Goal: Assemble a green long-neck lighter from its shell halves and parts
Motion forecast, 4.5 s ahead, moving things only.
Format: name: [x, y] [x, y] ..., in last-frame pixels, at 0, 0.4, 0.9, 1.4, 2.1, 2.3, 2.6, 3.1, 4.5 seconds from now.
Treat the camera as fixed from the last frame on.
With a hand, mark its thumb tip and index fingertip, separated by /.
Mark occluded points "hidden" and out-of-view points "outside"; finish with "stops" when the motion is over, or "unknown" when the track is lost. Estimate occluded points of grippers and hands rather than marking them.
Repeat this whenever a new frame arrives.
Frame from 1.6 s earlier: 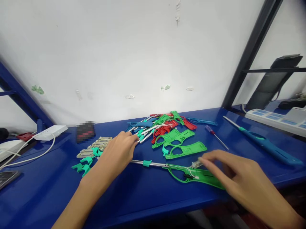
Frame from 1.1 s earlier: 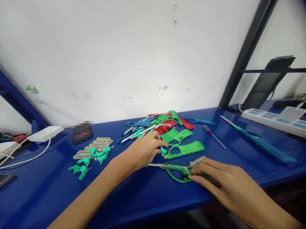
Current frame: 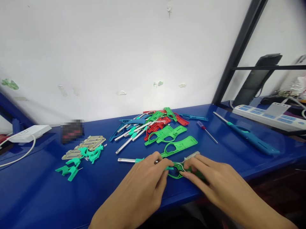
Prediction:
teal plastic trigger piece: [166, 165] [169, 173] [169, 173] [168, 172] [169, 164] [165, 163] [169, 166] [172, 162] [179, 166]
small clear fuel tank: [192, 156] [195, 155] [196, 154] [192, 157] [186, 160] [187, 160] [188, 161] stops
right hand: [185, 171]/[184, 172] [184, 166]/[185, 172] [184, 163]/[186, 169] [183, 160]/[184, 166] [182, 161]/[187, 166] [183, 161]/[187, 168] [185, 165]/[189, 168] [185, 164]/[189, 166] [185, 164]/[187, 161]

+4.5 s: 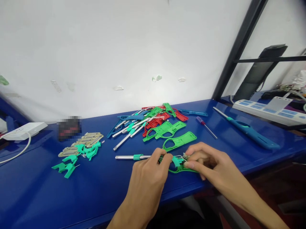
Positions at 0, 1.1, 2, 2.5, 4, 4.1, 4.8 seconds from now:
small clear fuel tank: [188, 156] [193, 151] stops
left hand: [159, 158]/[171, 159] [162, 161]/[177, 157] [165, 161]/[175, 162] [162, 160]/[177, 161] [152, 164]/[165, 161] [151, 165]/[164, 162] [149, 169]/[164, 164]
right hand: [183, 160]/[185, 157] [187, 169]/[188, 167] [190, 169]/[181, 167] [187, 171]/[177, 163] [187, 168]/[175, 170] [187, 169]/[175, 170] [184, 169]/[173, 164]

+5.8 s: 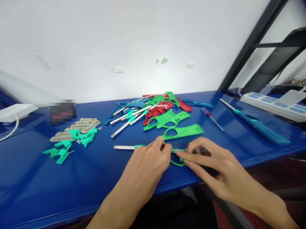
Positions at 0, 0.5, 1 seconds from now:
teal plastic trigger piece: [176, 152] [183, 156] [179, 150]
green lighter shell half with metal neck: [176, 156] [181, 154] [183, 155]
left hand: [151, 155]/[166, 153] [178, 157]/[184, 158] [174, 157]/[183, 161]
right hand: [191, 163]/[174, 154] [198, 163]/[176, 153] [196, 157]/[187, 154]

